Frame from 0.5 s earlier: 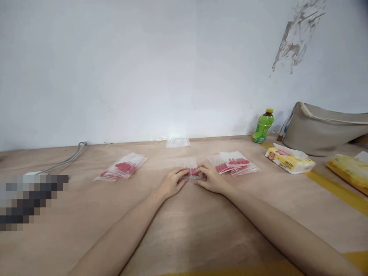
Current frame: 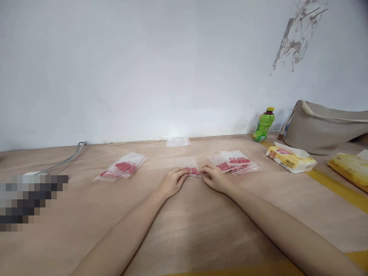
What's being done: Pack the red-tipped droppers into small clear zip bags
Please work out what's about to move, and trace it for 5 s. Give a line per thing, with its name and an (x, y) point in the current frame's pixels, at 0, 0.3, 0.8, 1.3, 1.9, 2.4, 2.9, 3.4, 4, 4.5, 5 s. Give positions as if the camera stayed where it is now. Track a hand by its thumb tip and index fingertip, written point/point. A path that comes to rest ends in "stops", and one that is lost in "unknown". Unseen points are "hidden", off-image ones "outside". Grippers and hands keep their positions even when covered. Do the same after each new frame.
clear zip bag of red-tipped droppers: (189, 167) (189, 167) (189, 167) (189, 164) (188, 167) (187, 168) (196, 161) (221, 162) stops
clear zip bag of red-tipped droppers: (128, 163) (128, 163) (128, 163) (128, 163) (128, 163) (128, 163) (128, 163) (131, 162) (173, 166) (182, 170) (184, 170)
left hand: (187, 175)/(191, 173) (189, 178)/(191, 172) (191, 179)/(192, 172) (197, 175)/(199, 176) (183, 175)/(184, 178) (180, 178)/(178, 181) (154, 172)/(153, 167) (133, 174)/(128, 165) (174, 175)/(177, 170) (182, 184)/(182, 170) (184, 162)/(180, 166)
right hand: (205, 177)/(198, 175) (201, 176)/(196, 174) (200, 176)/(199, 179) (200, 175)/(199, 175) (200, 174)/(199, 177) (201, 175)/(199, 176) (210, 163)/(209, 164) (235, 167)/(231, 166) (202, 180)/(197, 175) (198, 176)/(193, 177) (197, 177)/(195, 179)

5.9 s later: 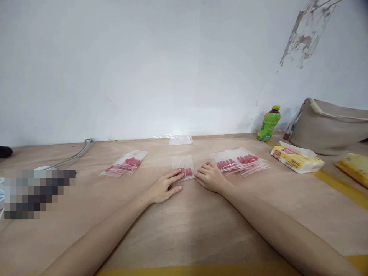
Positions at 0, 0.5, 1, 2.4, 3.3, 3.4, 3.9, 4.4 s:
clear zip bag of red-tipped droppers: (183, 168) (186, 165) (187, 164) (196, 160) (230, 158) stops
clear zip bag of red-tipped droppers: (133, 159) (133, 159) (133, 159) (133, 159) (146, 160) (145, 160) (180, 165) (185, 167)
left hand: (181, 187)/(186, 174) (194, 175)/(196, 175) (194, 173)/(195, 176) (148, 167)/(146, 163) (153, 172)/(152, 167) (155, 170)/(152, 160) (185, 179)/(185, 165) (185, 179)/(189, 168)
right hand: (197, 175)/(197, 177) (198, 173)/(199, 176) (198, 173)/(199, 175) (208, 162)/(210, 162) (216, 176)/(214, 176) (207, 182)/(206, 182) (196, 177)/(193, 168) (199, 177)/(194, 175)

